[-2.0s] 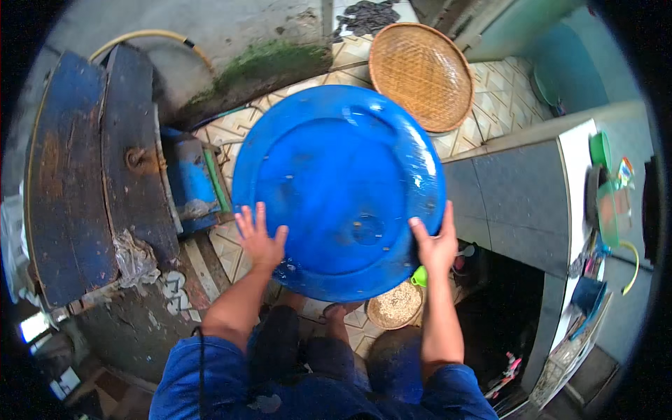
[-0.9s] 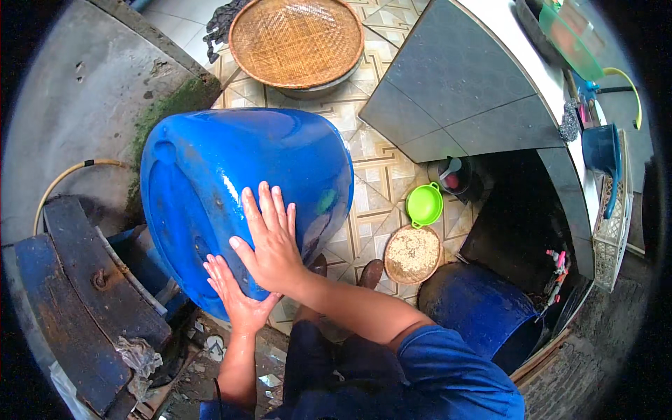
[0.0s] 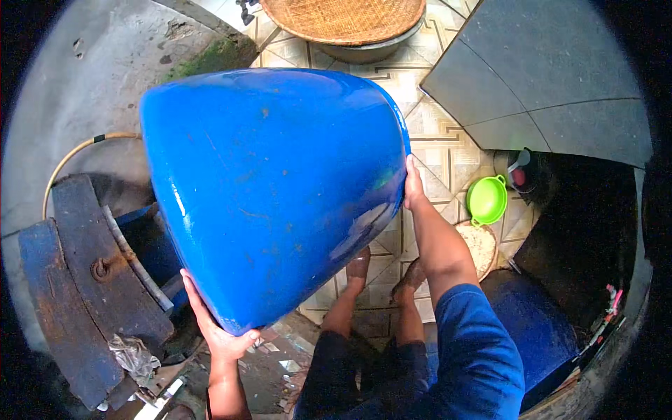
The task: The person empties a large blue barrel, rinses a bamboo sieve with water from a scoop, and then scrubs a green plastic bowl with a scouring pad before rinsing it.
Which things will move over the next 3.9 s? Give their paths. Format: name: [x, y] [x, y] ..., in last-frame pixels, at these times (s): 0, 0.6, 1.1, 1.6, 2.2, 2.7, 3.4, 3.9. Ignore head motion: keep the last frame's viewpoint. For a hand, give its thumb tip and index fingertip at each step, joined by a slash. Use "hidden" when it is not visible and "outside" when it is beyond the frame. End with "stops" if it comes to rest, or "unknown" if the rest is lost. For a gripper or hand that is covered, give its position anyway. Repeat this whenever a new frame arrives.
large blue plastic barrel: [271, 184] [340, 221] [414, 305] outside hidden hidden hidden hidden
left hand: [260, 331]/[183, 275] [209, 277]/[226, 262] [237, 306]/[265, 282] [263, 302]/[299, 290] [327, 353]/[351, 341] [398, 398]/[409, 389] outside [528, 411]/[512, 416]
right hand: [412, 154]/[396, 160] [500, 200]/[486, 205] outside unknown

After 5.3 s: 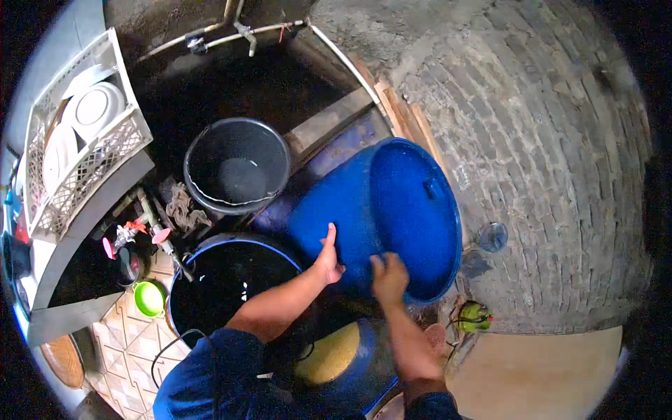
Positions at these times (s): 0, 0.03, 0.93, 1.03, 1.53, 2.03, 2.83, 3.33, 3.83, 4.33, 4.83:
left hand: [331, 227]/[333, 240] [326, 228]/[326, 241] [342, 241]/[322, 201] [337, 230]/[320, 191] [323, 208]/[297, 176] [283, 279]/[258, 242] [120, 381]/[109, 371] [138, 369]/[134, 361] [130, 385]/[126, 378] [145, 397]/[143, 393] [122, 388]/[118, 381]
right hand: [375, 257]/[385, 255] [362, 260]/[372, 258] [367, 281]/[393, 276] [391, 291]/[410, 293] [391, 295]/[397, 291] [336, 386]/[336, 377] [319, 400]/[322, 391] [257, 394]/[260, 382] [30, 303]/[35, 276] [49, 334]/[50, 325] [243, 335]/[251, 328]

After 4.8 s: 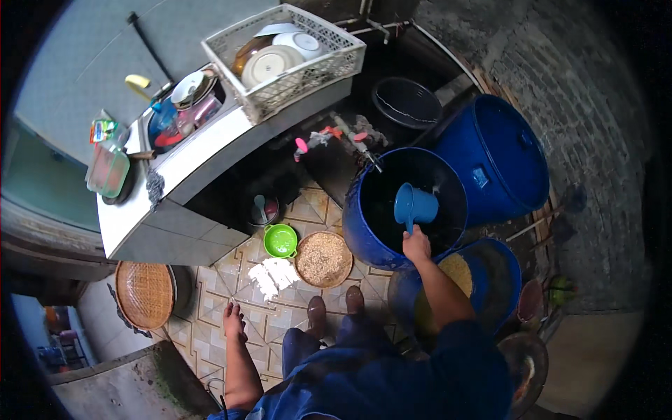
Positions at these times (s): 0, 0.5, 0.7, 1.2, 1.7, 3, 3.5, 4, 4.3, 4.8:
blue water scoop with handle: [415, 206] [393, 216] [385, 211] [405, 216] [336, 279] [326, 272] [311, 268] [339, 271] [340, 275] [454, 244]
small round bamboo sieve: [323, 259] [323, 259] [323, 259] [323, 259] [323, 259] [323, 259] [323, 259] [305, 284] stops
left hand: [236, 305]/[230, 302] [136, 351]/[143, 349] [111, 354]/[120, 351] [185, 299]/[189, 302] [281, 316]/[274, 317] [329, 268]/[333, 270] [294, 274]/[293, 272] [284, 308]/[282, 311] [290, 307]/[277, 311] [290, 301]/[289, 298]
right hand: [405, 232]/[411, 229] [386, 231]/[389, 228] [395, 219]/[394, 220] [438, 255]/[431, 245] [370, 315]/[364, 307] [346, 290]/[347, 284] [335, 292]/[333, 284] [353, 296]/[355, 290] [359, 302]/[360, 297] [441, 291]/[447, 280]

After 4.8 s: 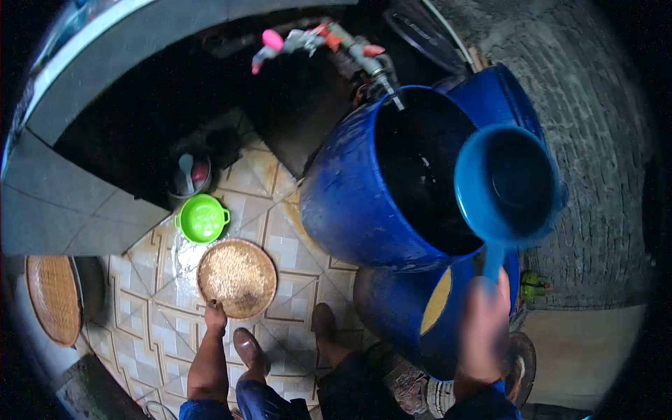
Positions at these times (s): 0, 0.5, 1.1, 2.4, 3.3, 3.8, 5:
blue water scoop with handle: [508, 191] [410, 192] [436, 168] [242, 266] [267, 256] [285, 278] hidden
small round bamboo sieve: [236, 278] [236, 278] [236, 278] [236, 278] [242, 279] [239, 289] [131, 368]
left hand: [221, 303]/[220, 299] [230, 316]/[224, 305] [230, 308]/[229, 308] [241, 270]/[246, 272] [220, 304]/[212, 303] [235, 326]/[233, 318] outside/[154, 411]
right hand: [478, 283]/[483, 263] [405, 213]/[409, 211] [471, 204]/[462, 202] [281, 291]/[279, 281] [305, 293]/[302, 282] [324, 308]/[321, 301] outside/[97, 9]

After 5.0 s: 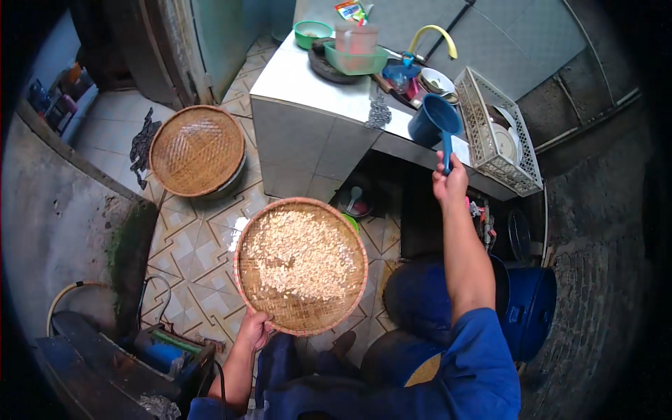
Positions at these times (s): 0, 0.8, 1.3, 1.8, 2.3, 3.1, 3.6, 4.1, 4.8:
small round bamboo sieve: [300, 267] [316, 257] [409, 294] [471, 328] [450, 366] [421, 360] [431, 362] [475, 376] [476, 367]
left hand: [269, 313]/[269, 295] [268, 309]/[276, 285] [338, 320]/[351, 296] [458, 295]/[449, 291] [484, 276]/[465, 272] [327, 173]/[321, 178] [386, 219]/[368, 211] [454, 376]/[468, 363] [480, 345]/[474, 347]
right hand: [453, 152]/[445, 152] [415, 278]/[419, 266] [433, 356]/[452, 336] [457, 382]/[470, 384] [457, 389]/[443, 386] [436, 381]/[422, 376] [440, 377]/[427, 377] [460, 394]/[472, 401] [444, 408]/[445, 383]

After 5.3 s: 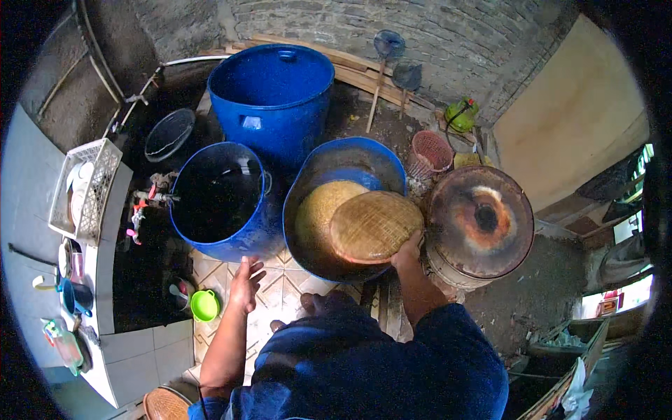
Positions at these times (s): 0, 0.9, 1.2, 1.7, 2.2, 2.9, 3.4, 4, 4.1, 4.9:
small round bamboo sieve: [376, 228] [329, 221] [284, 253] [252, 246] [258, 243] [255, 248] [254, 252] [250, 257] [249, 257] [180, 312]
left hand: [244, 256]/[256, 256] [239, 268]/[256, 266] [215, 272]/[239, 259] [230, 316]/[226, 284] [246, 321]/[233, 290] [249, 322]/[225, 293] [249, 324]/[221, 294] [249, 326]/[213, 298] [249, 326]/[213, 299] [184, 368]/[180, 357]
right hand: [419, 226]/[403, 223] [365, 225]/[367, 223] [327, 299]/[338, 277] [315, 249]/[315, 228] [219, 198]/[217, 187] [206, 215]/[192, 212] [206, 215]/[206, 210] [205, 227]/[206, 218] [208, 228]/[208, 218] [368, 223]/[371, 220]

